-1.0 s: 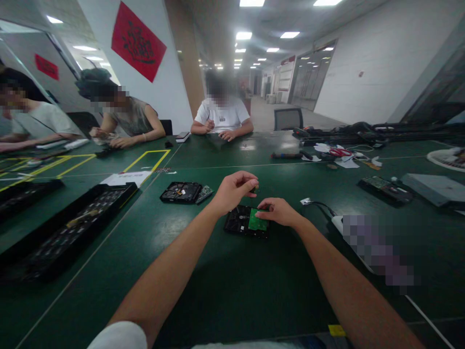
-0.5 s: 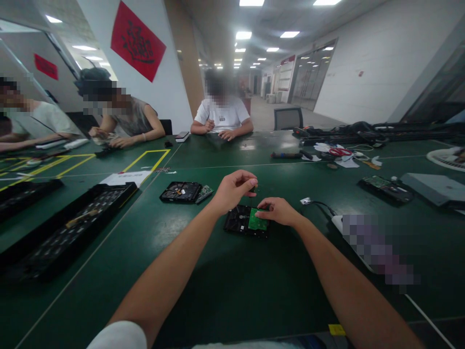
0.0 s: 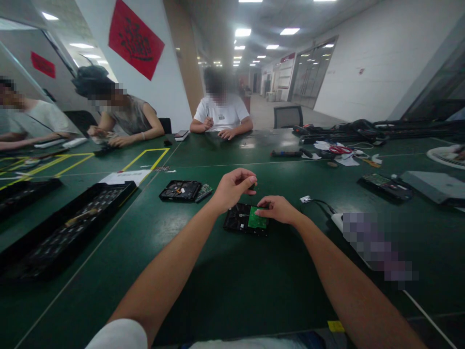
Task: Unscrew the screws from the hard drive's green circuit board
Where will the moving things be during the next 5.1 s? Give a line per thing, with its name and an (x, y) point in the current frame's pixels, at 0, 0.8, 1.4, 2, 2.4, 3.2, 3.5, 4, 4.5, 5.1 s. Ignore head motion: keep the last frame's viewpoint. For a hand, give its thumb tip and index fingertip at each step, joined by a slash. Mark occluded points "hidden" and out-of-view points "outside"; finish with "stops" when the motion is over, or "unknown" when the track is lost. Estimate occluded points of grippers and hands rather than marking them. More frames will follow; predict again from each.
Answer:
left hand: (256, 179)/(255, 178) (256, 179)/(256, 179) (255, 179)/(257, 177) (254, 179)/(261, 173) (254, 182)/(261, 174) (254, 182)/(262, 170) (254, 183)/(259, 174) (260, 187)/(257, 179) (257, 184)/(264, 171) (259, 188)/(258, 179)
right hand: (257, 212)/(258, 208) (254, 202)/(254, 199) stops

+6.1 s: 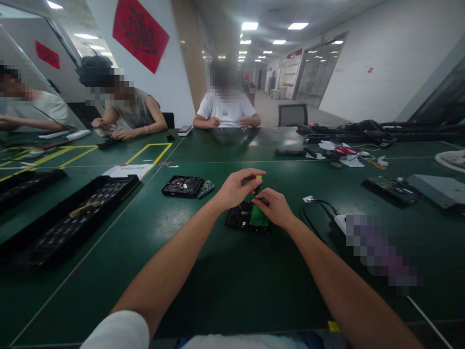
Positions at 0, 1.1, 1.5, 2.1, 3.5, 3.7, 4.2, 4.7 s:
left hand: (261, 182)/(266, 174) (263, 181)/(267, 177) (262, 180)/(269, 174) (265, 185)/(260, 179) (262, 180)/(265, 180) (259, 177)/(257, 179) (254, 171)/(259, 175) (259, 177)/(251, 179)
right hand: (255, 200)/(256, 201) (256, 199)/(255, 200) (256, 199)/(254, 202) (255, 200)/(256, 200) (258, 200)/(254, 201) (266, 197)/(261, 196) (264, 200)/(262, 202) (260, 209)/(258, 205)

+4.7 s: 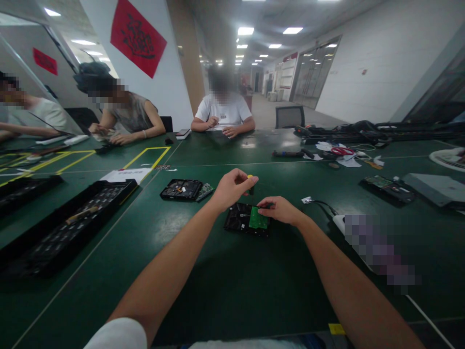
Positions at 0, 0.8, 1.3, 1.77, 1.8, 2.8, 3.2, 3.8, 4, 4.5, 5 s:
left hand: (257, 178)/(249, 181) (256, 175)/(255, 183) (259, 179)/(260, 183) (258, 178)/(258, 179) (259, 179)/(257, 180) (260, 178)/(256, 178) (258, 177)/(254, 180) (260, 181)/(256, 181) (258, 179)/(257, 178) (255, 176)/(255, 177) (255, 176)/(262, 176)

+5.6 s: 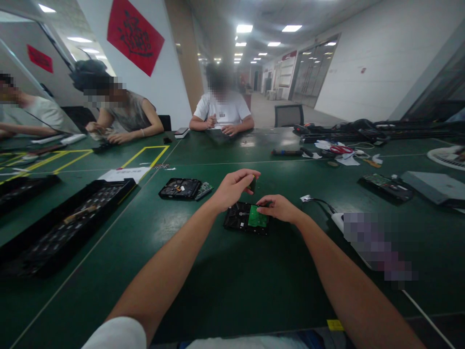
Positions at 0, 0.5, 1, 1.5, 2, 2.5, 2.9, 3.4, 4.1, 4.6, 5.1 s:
left hand: (255, 177)/(260, 176) (260, 182)/(256, 180) (260, 182)/(261, 182) (256, 176)/(262, 181) (261, 182)/(253, 182) (260, 182)/(260, 182) (261, 184)/(255, 181) (255, 176)/(253, 179) (254, 177)/(262, 176) (258, 179)/(260, 179) (260, 183)/(256, 182)

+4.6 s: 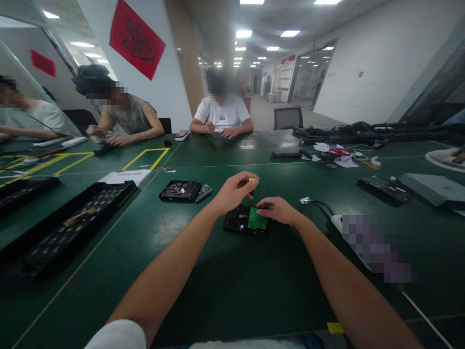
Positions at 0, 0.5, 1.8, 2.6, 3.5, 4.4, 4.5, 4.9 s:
right hand: (258, 212)/(257, 208) (258, 212)/(257, 208) (257, 212)/(257, 208) (258, 209)/(257, 208) (259, 203)/(258, 207) (266, 198)/(264, 201) (266, 198)/(264, 200) (260, 198)/(258, 197)

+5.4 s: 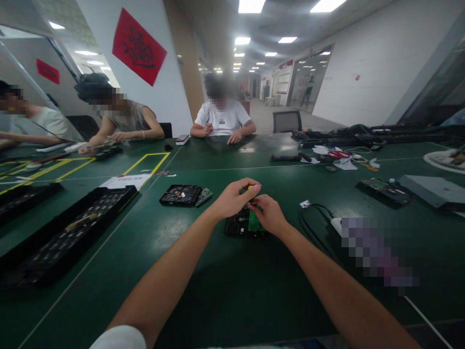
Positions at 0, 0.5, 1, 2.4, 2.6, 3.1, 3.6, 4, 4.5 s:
left hand: (259, 188)/(263, 188) (257, 188)/(259, 183) (257, 189)/(265, 186) (260, 195)/(260, 185) (260, 194)/(263, 185) (257, 190)/(262, 177) (258, 192)/(265, 181) (259, 191)/(268, 182) (262, 195)/(262, 186)

